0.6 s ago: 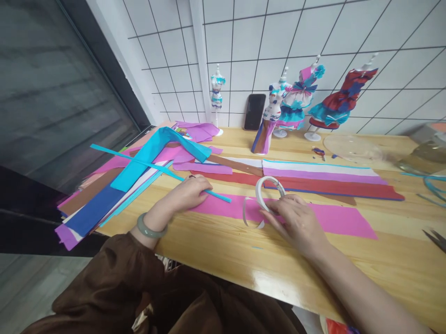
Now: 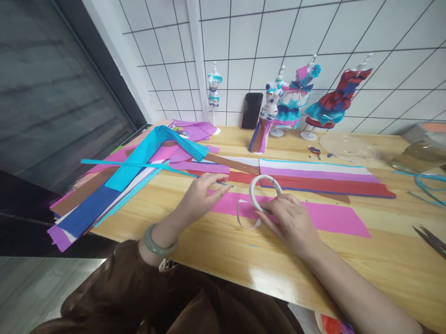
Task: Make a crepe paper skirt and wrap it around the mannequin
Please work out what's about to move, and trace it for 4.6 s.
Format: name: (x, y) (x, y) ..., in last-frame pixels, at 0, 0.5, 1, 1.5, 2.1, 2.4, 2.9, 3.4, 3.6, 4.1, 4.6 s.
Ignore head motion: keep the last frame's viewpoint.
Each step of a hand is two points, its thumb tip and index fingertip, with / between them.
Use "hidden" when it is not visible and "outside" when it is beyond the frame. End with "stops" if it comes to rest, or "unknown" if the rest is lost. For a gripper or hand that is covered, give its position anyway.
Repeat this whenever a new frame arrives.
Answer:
roll of white double-sided tape: (266, 194) (266, 198) (270, 227) (257, 240) stops
left hand: (227, 188)/(228, 177) (237, 209)/(238, 208) (211, 221)/(211, 227) (192, 222)/(190, 228) (184, 211)/(183, 214) stops
right hand: (260, 213)/(265, 214) (259, 216)/(263, 218) (256, 230)/(254, 223) (250, 240)/(239, 234) (238, 217)/(244, 228) (239, 217)/(245, 227) (236, 218)/(240, 225) (236, 218)/(239, 228) (235, 218)/(239, 226) (238, 218)/(241, 222) (237, 219)/(242, 225)

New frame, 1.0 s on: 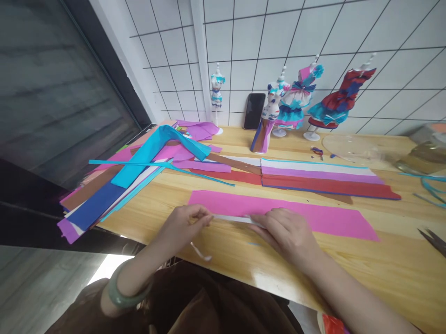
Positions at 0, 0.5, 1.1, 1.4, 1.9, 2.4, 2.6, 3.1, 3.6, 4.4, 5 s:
roll of white double-sided tape: (268, 224) (255, 236) (258, 233) (259, 234) (258, 234) (257, 234) (257, 234) (259, 236) (258, 235) (260, 234) (264, 239)
left hand: (212, 217)/(211, 223) (193, 218)/(191, 224) (186, 208)/(185, 211) (187, 208)/(185, 211) (184, 209)/(183, 211) (185, 209)/(183, 211) stops
right hand: (255, 226)/(253, 220) (248, 236)/(239, 230) (238, 214)/(243, 226) (239, 214)/(245, 225) (236, 215)/(240, 223) (235, 215)/(239, 225) (235, 215)/(238, 224) (238, 215)/(241, 219) (236, 216)/(241, 223) (240, 213)/(252, 224) (241, 216)/(254, 222)

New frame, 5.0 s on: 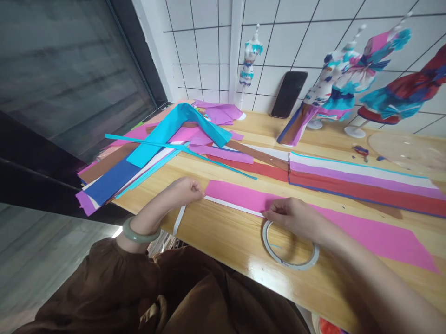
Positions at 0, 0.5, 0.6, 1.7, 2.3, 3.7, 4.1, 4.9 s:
roll of white double-sided tape: (291, 243) (289, 244) (289, 245) (286, 242) (305, 247) (358, 270) (361, 272) (366, 281)
left hand: (204, 195)/(198, 198) (203, 196)/(198, 198) (202, 196)/(198, 198) (256, 213)/(259, 216) (256, 207)/(259, 209) (265, 214)/(256, 208) (270, 218)/(256, 209) (273, 218)/(257, 207)
right hand: (265, 214)/(279, 223) (264, 214)/(277, 223) (264, 214)/(277, 223) (267, 215)/(273, 222) (285, 217)/(288, 222) (345, 239)/(330, 239) (342, 241)/(327, 239) (343, 250)/(326, 248)

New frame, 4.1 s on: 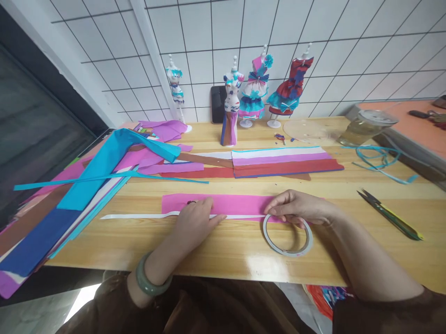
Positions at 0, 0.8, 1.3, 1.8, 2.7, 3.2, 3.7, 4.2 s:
roll of white double-sided tape: (288, 233) (292, 239) (293, 240) (297, 239) (297, 238) (309, 238) (330, 239) (332, 240)
left hand: (222, 216)/(211, 212) (225, 214)/(211, 210) (224, 214)/(211, 210) (224, 214)/(211, 211) (262, 219)/(260, 219) (262, 219)/(259, 216) (265, 224)/(259, 216) (264, 223)/(258, 217)
right hand: (271, 214)/(266, 216) (274, 221)/(268, 223) (275, 223)/(267, 225) (276, 223)/(271, 226) (277, 221)/(271, 226) (292, 218)/(278, 213) (310, 216)/(301, 217) (311, 218)/(306, 220)

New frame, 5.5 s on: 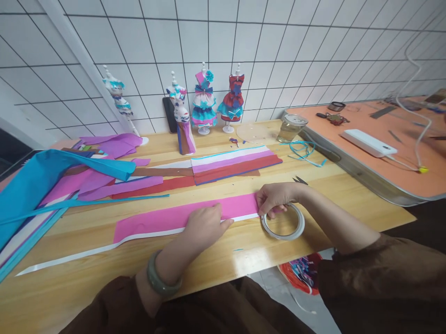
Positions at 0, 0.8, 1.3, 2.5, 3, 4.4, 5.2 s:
roll of white double-sided tape: (282, 220) (282, 220) (297, 220) (312, 216) (314, 216) (317, 216) (324, 223)
left hand: (230, 219)/(220, 218) (255, 212)/(255, 213) (258, 212)/(255, 211) (261, 214)/(254, 210) (262, 214)/(254, 210) (262, 215)/(254, 209) (261, 208)/(254, 207)
right hand: (260, 216)/(264, 213) (262, 219)/(263, 214) (276, 210)/(283, 210) (291, 205)/(303, 208) (290, 206)/(294, 211) (286, 209)/(298, 210) (294, 211)/(302, 216)

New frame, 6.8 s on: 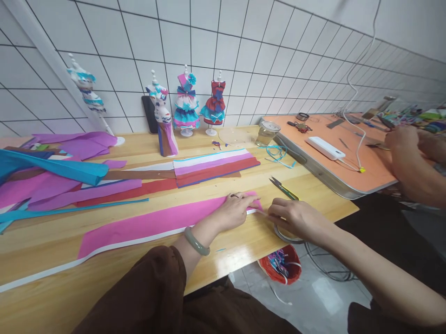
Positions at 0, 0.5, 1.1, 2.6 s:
roll of white double-sided tape: (293, 227) (292, 223) (289, 221) (290, 216)
left hand: (242, 208)/(260, 200) (246, 208)/(259, 196) (255, 217)/(258, 211) (225, 239)/(226, 222)
right hand: (267, 216)/(273, 220) (268, 207)/(274, 211) (264, 206)/(273, 211) (270, 199)/(274, 201)

